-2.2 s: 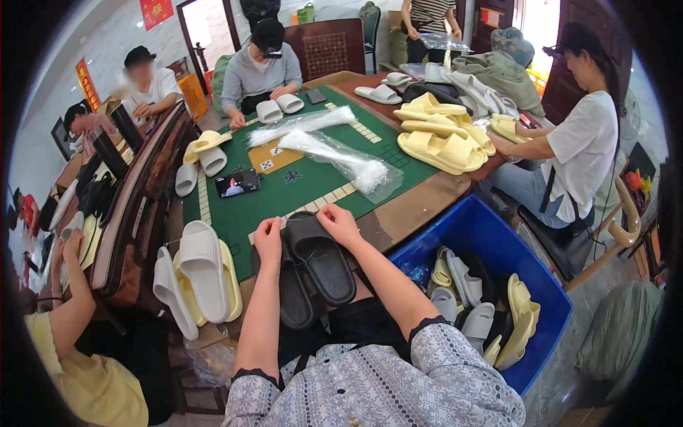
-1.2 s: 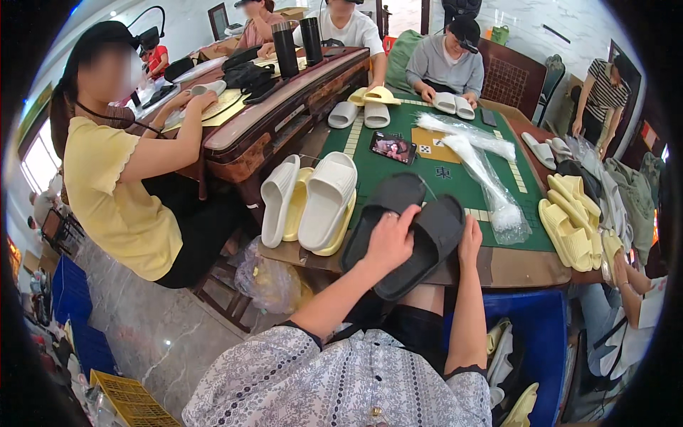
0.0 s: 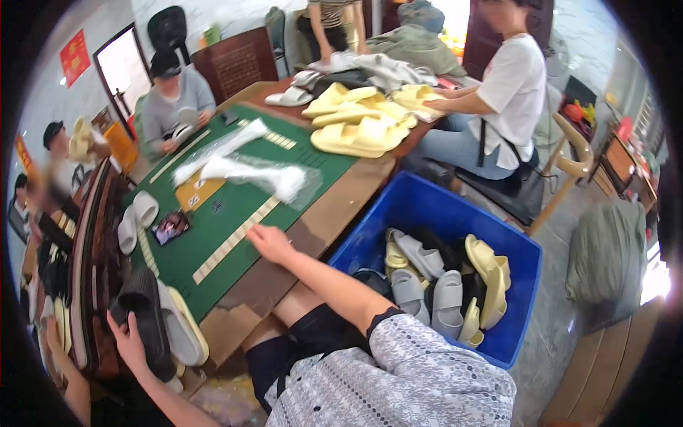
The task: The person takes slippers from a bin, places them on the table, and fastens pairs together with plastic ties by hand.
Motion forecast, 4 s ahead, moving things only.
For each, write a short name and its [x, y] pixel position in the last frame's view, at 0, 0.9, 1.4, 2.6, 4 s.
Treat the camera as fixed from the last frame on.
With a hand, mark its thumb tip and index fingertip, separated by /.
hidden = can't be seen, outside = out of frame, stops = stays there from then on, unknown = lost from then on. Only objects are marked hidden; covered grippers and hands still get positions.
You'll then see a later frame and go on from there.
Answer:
yellow slipper: [492, 296] [492, 296] [489, 296] [223, 309] [245, 307]
yellow slipper: [497, 297] [497, 297] [496, 294] [256, 276] [319, 255]
left hand: [128, 314]/[109, 307] [250, 297]/[244, 282] [246, 295]/[243, 287] [245, 287]/[215, 285] [240, 295]/[225, 280]
right hand: [250, 231]/[254, 236] [278, 244]/[277, 248] [484, 261]/[497, 249] [260, 317]/[242, 296] [332, 242]/[320, 221]

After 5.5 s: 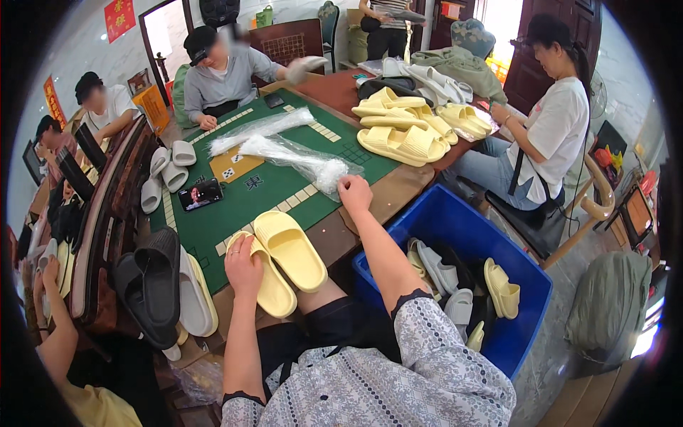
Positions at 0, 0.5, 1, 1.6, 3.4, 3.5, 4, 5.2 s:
yellow slipper: [265, 280] [268, 281] [267, 281] [266, 281] [249, 281] [250, 281] [260, 283] [252, 287]
left hand: [253, 255]/[250, 239] [251, 254]/[249, 239] [250, 255]/[248, 238] [250, 257]/[248, 241] [235, 251]/[229, 248] [233, 247]/[228, 245] [254, 231]/[251, 232] [243, 230]/[246, 234]
right hand: [340, 184]/[341, 182] [337, 185]/[340, 183] [339, 182]/[343, 183] [419, 194]/[413, 194] [282, 278]/[287, 277] [277, 275]/[282, 274] [258, 263]/[265, 261] [316, 234]/[314, 238]

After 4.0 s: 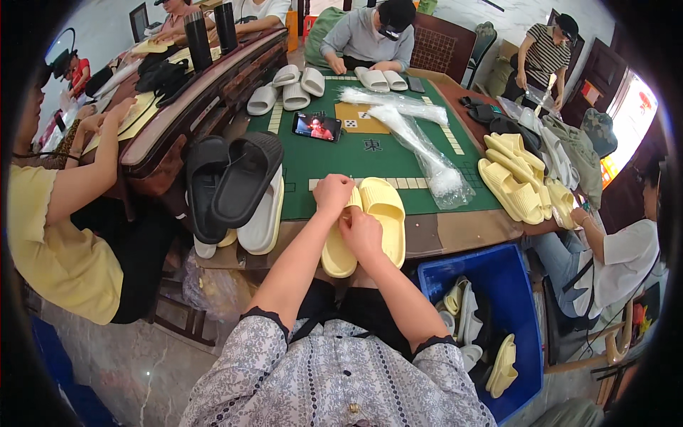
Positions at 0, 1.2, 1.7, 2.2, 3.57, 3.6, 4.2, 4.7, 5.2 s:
yellow slipper: [338, 235] [331, 234] [340, 254] stops
yellow slipper: [384, 221] [384, 221] [387, 225] [392, 236] [385, 242] stops
thin plastic tie: hidden [355, 181] [385, 188] [388, 204] [367, 187] [366, 186] [366, 179] stops
left hand: [352, 186]/[347, 186] [343, 179]/[342, 185] [384, 180]/[384, 180] [387, 195]/[387, 196] [363, 175]/[368, 176] [362, 175]/[367, 175] [358, 173]/[359, 172] [360, 175]/[364, 175] [361, 180]/[365, 181]
right hand: [343, 216]/[349, 218] [417, 223]/[413, 226] [386, 209]/[391, 214] [388, 219]/[391, 223] [368, 198]/[370, 194] [369, 199]/[369, 195] [373, 185]/[373, 184] stops

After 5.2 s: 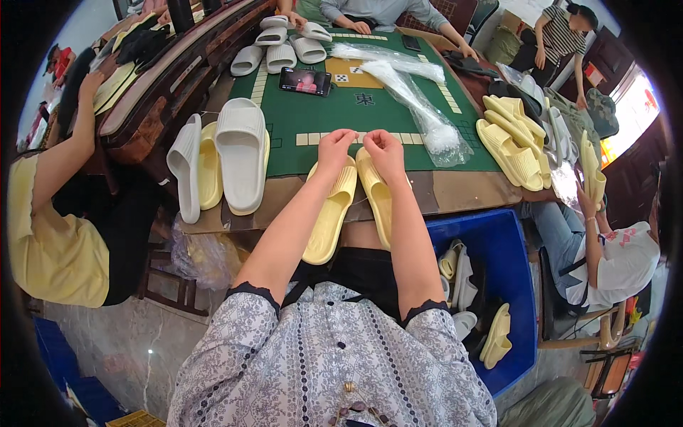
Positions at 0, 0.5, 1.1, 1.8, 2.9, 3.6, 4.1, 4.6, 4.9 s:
yellow slipper: [330, 212] [330, 212] [330, 212] [330, 212] [330, 212] [330, 212] [330, 212] [336, 198] [337, 196]
thin plastic tie: [361, 135] [362, 137] [361, 135] [360, 144] [359, 139] [360, 141] [368, 143] [388, 134] [389, 132]
left hand: [352, 134]/[357, 135] [358, 138]/[360, 139] [358, 136]/[359, 138] [358, 143]/[358, 142] [353, 135]/[353, 136] [357, 138]/[355, 140] [360, 162]/[355, 151] [381, 200]/[358, 164] [371, 191]/[358, 168]
right hand: [366, 138]/[366, 139] [366, 140]/[367, 142] [365, 139]/[366, 139] [364, 142]/[365, 142] [362, 142]/[363, 142] [361, 144]/[363, 143] [375, 135]/[375, 138] [392, 129]/[390, 131] [395, 128]/[393, 132]

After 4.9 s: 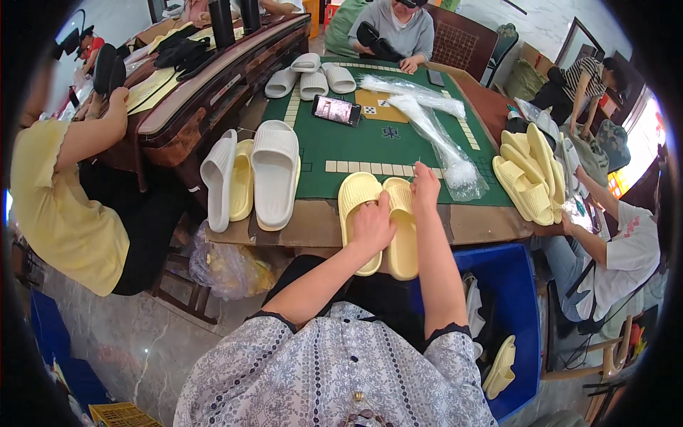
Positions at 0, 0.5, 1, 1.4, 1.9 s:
yellow slipper: [361, 222] [344, 205] [217, 164] [218, 155] [210, 150]
yellow slipper: [401, 227] [383, 230] [267, 167] [260, 151] [245, 149]
left hand: [392, 219]/[382, 197] [370, 215]/[369, 189] [239, 157]/[223, 134] [240, 139]/[226, 119] [236, 137]/[216, 117]
right hand: [418, 162]/[416, 165] [427, 183]/[426, 185] [417, 184]/[418, 188] [416, 186]/[417, 190] [409, 184]/[410, 187]

